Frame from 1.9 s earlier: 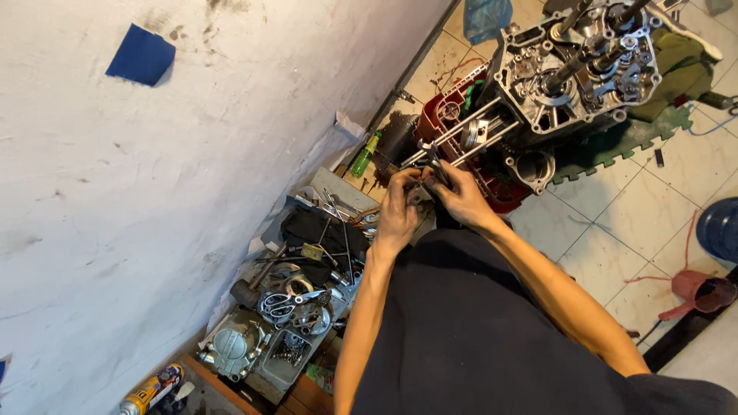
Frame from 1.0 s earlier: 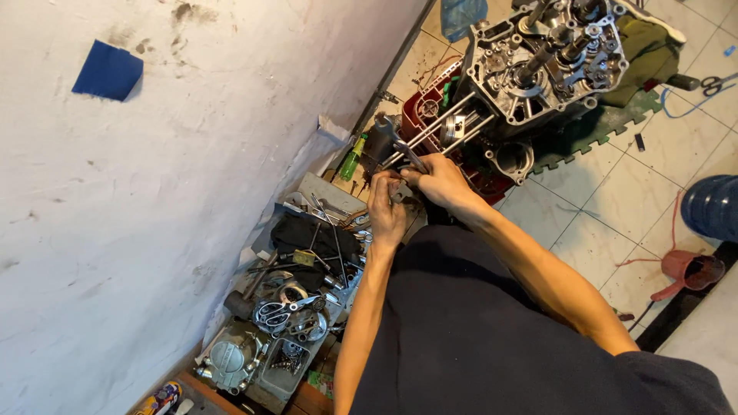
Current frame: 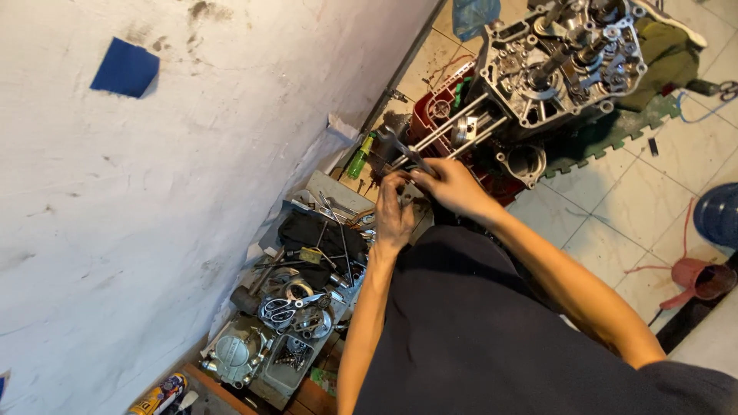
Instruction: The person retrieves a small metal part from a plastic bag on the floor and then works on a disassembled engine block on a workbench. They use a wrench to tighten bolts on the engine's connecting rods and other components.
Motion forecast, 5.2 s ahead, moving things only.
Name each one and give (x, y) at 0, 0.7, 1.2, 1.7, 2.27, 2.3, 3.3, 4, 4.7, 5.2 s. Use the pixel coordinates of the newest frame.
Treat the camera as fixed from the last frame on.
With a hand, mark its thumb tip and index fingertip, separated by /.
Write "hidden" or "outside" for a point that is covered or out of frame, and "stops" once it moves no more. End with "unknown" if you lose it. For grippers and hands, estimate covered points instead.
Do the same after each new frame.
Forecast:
left hand: (409, 199)/(403, 183) (396, 184)/(399, 182) (400, 186)/(402, 183) (399, 193)/(403, 190) (405, 199)/(401, 182) (405, 199)/(401, 182) (405, 190)/(399, 181) stops

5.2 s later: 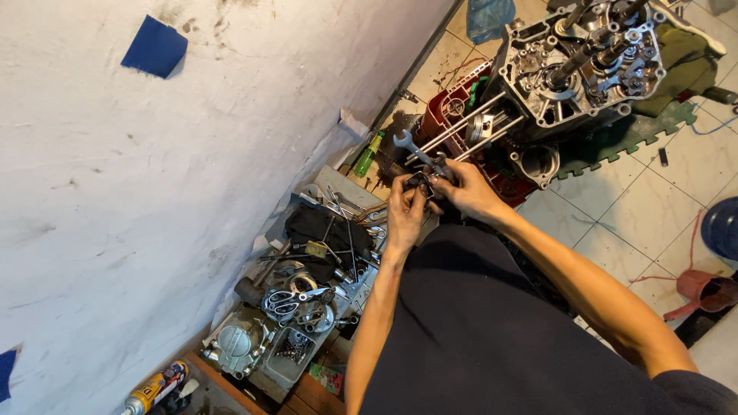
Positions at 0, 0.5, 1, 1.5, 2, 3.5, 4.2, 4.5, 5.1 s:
steel open-end wrench: (434, 165) (422, 161) (448, 202) (441, 202) (438, 184) (448, 172) (426, 164) (436, 159) (438, 157)
left hand: (425, 186)/(422, 178) (418, 183)/(417, 176) (410, 180)/(418, 180) (419, 178)/(424, 179) (411, 185)/(401, 160) (409, 195)/(409, 155) (388, 173)/(405, 158) (394, 152)/(405, 150) (394, 139)/(408, 141)
right hand: (431, 182)/(426, 176) (427, 175)/(421, 166) (465, 225)/(454, 195) (458, 231)/(447, 192) (442, 191)/(445, 179) (437, 169)/(459, 177) (423, 163)/(435, 162) (435, 158)/(447, 161) (436, 160)/(443, 159)

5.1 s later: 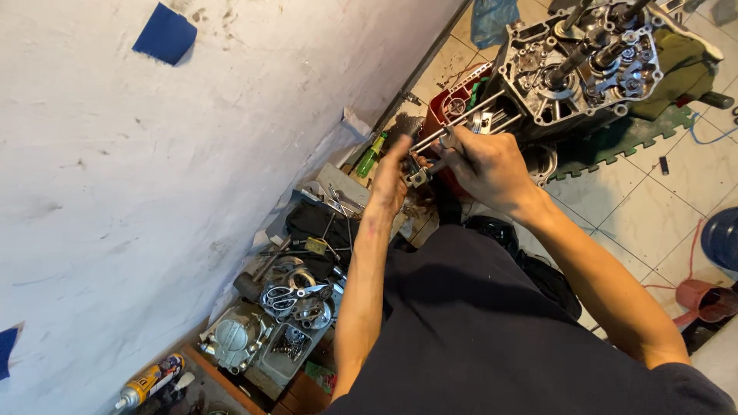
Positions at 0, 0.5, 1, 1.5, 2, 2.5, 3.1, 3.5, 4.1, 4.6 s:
steel open-end wrench: (444, 150) (436, 143) (419, 112) (417, 109) (471, 166) (459, 179) (468, 200) (464, 202) (461, 207) (458, 211)
small metal bracket with bolt: (416, 175) (417, 179) (420, 173) (426, 177) (427, 180) (424, 185) (435, 184) (426, 186) (430, 188) (420, 191)
left hand: (405, 139)/(418, 142) (412, 149)/(423, 159) (417, 147)/(423, 154) (436, 180)/(429, 167) (434, 183)/(422, 165) (421, 196)/(431, 202) (443, 194)/(431, 180) (437, 195)/(420, 182) (421, 165)/(414, 168) (414, 165)/(419, 162)
right hand: (442, 152)/(449, 151) (433, 148)/(442, 148) (401, 106)/(418, 112) (388, 81)/(409, 80) (452, 178)/(453, 167) (450, 180)/(441, 165) (456, 181)/(448, 167) (453, 185)/(442, 169) (450, 188)/(442, 168) (446, 190)/(436, 177)

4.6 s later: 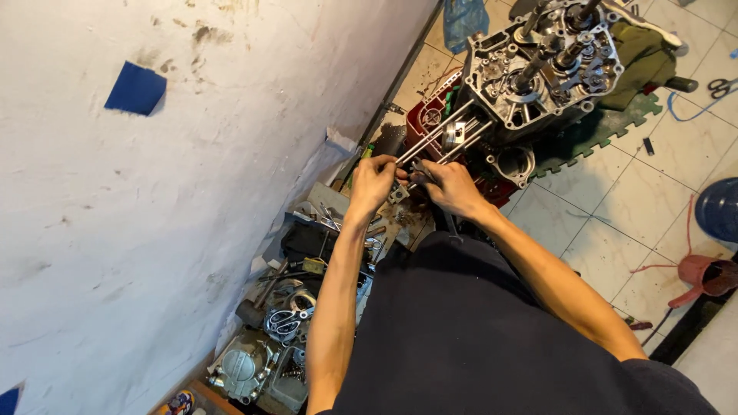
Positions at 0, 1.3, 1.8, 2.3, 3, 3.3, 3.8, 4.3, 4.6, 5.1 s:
steel open-end wrench: (441, 203) (466, 235) (460, 240) (460, 237) (468, 210) (439, 155) (391, 144) (402, 170) (442, 184) (426, 181)
left hand: (391, 163)/(397, 159) (406, 191)/(404, 165) (408, 191)/(400, 160) (408, 191)/(398, 162) (402, 193)/(395, 166) (401, 189)/(391, 165) (401, 199)/(391, 164) (396, 188)/(384, 164) stops
right hand: (426, 184)/(416, 172) (428, 203)/(420, 199) (426, 203)/(420, 194) (423, 199)/(413, 196) (471, 173)/(465, 178) (461, 124)/(462, 127) (389, 130)/(389, 124) (397, 157)/(399, 158) (430, 164)/(435, 161) (429, 189)/(412, 169)

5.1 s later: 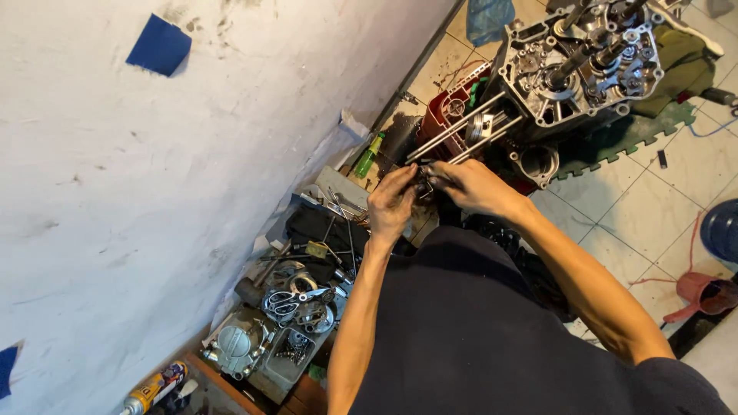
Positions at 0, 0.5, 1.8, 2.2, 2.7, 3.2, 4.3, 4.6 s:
steel open-end wrench: (444, 180) (440, 182) (455, 145) (414, 119) (426, 125) (458, 163) (440, 171) (440, 173)
left hand: (414, 188)/(412, 166) (416, 187)/(414, 172) (411, 185)/(408, 175) (413, 186)/(411, 176) (432, 189)/(404, 153) (430, 183)/(403, 158) (407, 175)/(405, 165) (403, 172)/(405, 169)
right hand: (446, 188)/(431, 166) (445, 188)/(424, 167) (478, 105)/(472, 118) (406, 91)/(407, 103) (414, 98)/(419, 92) (444, 161)/(440, 159) (420, 176)/(416, 168) (416, 179)/(410, 168)

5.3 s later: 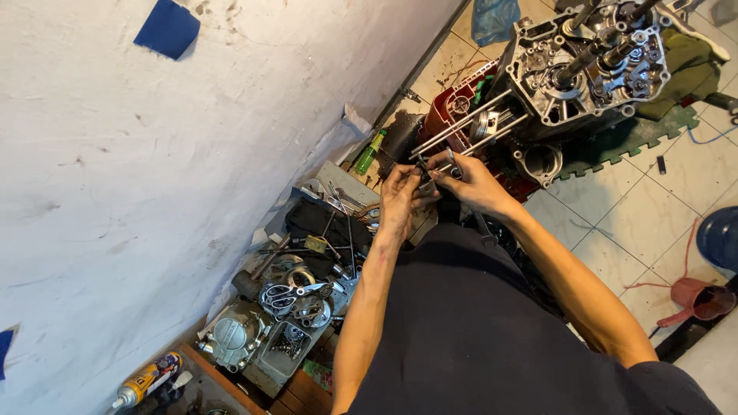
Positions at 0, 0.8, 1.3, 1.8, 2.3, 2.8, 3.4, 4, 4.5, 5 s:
steel open-end wrench: (469, 201) (448, 186) (451, 186) (448, 184) (446, 184) (448, 184) (448, 186) stops
small metal bracket with bolt: (424, 178) (434, 188) (437, 187) (433, 185) (432, 184) (434, 183) (434, 185) (433, 186) (431, 190) (429, 196)
left hand: (416, 171)/(420, 170) (430, 179)/(431, 168) (428, 194)/(432, 184) (433, 188)/(425, 182) (429, 192)/(422, 181) (431, 192)/(425, 179) (428, 192)/(425, 188) (426, 188)/(423, 188) (422, 194)/(419, 185) (411, 184)/(436, 182)
right hand: (432, 177)/(427, 168) (444, 200)/(433, 162) (443, 204)/(432, 165) (440, 203)/(430, 163) (439, 202)/(426, 162) (440, 202)/(427, 163) (442, 203)/(426, 164) (441, 204)/(427, 163) (438, 207)/(426, 165) (438, 209)/(420, 173)

